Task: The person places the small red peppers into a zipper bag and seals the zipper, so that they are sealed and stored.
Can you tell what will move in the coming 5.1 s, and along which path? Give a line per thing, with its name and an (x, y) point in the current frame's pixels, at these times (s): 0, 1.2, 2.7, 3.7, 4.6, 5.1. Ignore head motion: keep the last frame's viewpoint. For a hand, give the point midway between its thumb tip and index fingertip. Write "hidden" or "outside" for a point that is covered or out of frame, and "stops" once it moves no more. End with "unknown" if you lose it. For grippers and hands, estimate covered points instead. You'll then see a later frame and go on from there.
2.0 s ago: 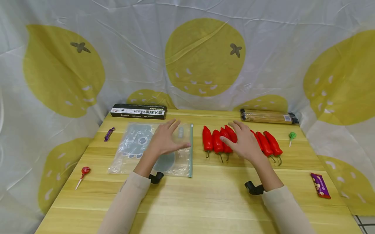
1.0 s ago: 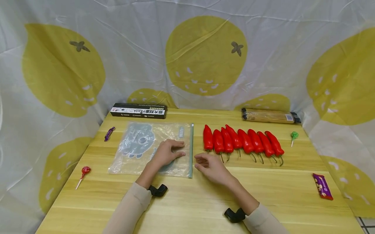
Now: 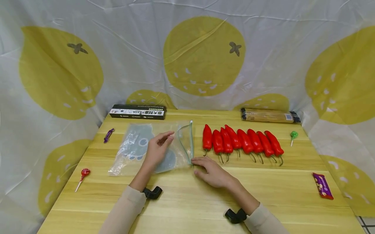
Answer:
small red pepper: (207, 138) (207, 136) (195, 144) (181, 146) (157, 146) (157, 146)
right hand: (189, 167) (202, 142) (201, 143) (200, 138) (190, 139) (212, 142)

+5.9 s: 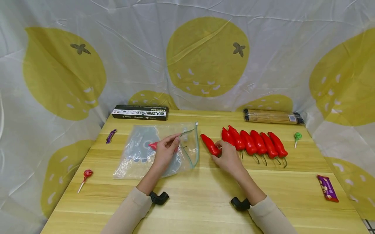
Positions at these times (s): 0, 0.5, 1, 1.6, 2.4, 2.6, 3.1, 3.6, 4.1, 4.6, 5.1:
small red pepper: (210, 145) (215, 142) (209, 137) (200, 142) (186, 143) (186, 143) (183, 143) (163, 139) stops
small red pepper: (227, 137) (227, 137) (227, 137) (227, 137) (227, 137) (227, 137) (227, 137) (227, 137) (224, 139) (222, 143) (221, 146)
right hand: (210, 151) (217, 141) (213, 138) (208, 139) (197, 140) (205, 139) (202, 140) (194, 138) (222, 142) (223, 147) (223, 150)

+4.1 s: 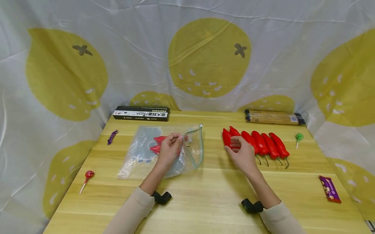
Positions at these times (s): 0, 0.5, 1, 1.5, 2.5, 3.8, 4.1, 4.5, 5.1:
small red pepper: (227, 140) (225, 143) (223, 146) (209, 145) (190, 157) (180, 161) (165, 168) stops
right hand: (224, 143) (225, 148) (224, 151) (215, 147) (196, 155) (200, 146) (193, 144) (214, 143) (232, 142)

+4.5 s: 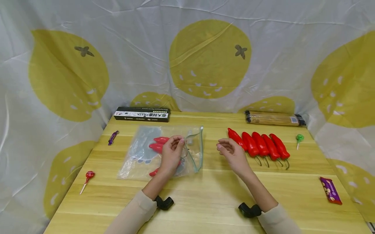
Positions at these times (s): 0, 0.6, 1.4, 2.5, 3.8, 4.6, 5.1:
small red pepper: (237, 138) (236, 140) (228, 144) (191, 143) (189, 146) (176, 136) (178, 136)
right hand: (214, 144) (232, 143) (229, 147) (195, 141) (207, 149) (200, 135) (225, 143)

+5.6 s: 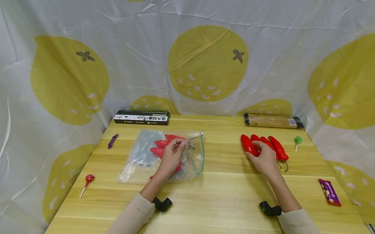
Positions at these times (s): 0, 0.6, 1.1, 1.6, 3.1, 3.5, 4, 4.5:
small red pepper: (249, 146) (239, 148) (233, 142) (204, 149) (189, 148) (166, 143) (162, 141) (162, 141)
right hand: (246, 148) (237, 154) (238, 147) (211, 150) (211, 148) (203, 143) (206, 144) (244, 148)

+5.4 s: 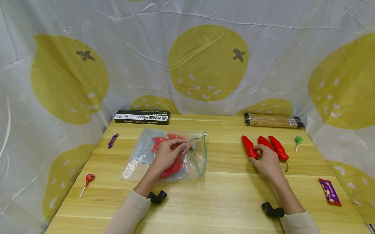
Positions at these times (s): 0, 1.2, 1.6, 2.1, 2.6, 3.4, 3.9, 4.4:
small red pepper: (250, 148) (204, 149) (188, 150) (186, 151) (184, 152) (180, 153) stops
right hand: (249, 153) (213, 149) (193, 150) (201, 147) (204, 143) (219, 146) (257, 148) (264, 154)

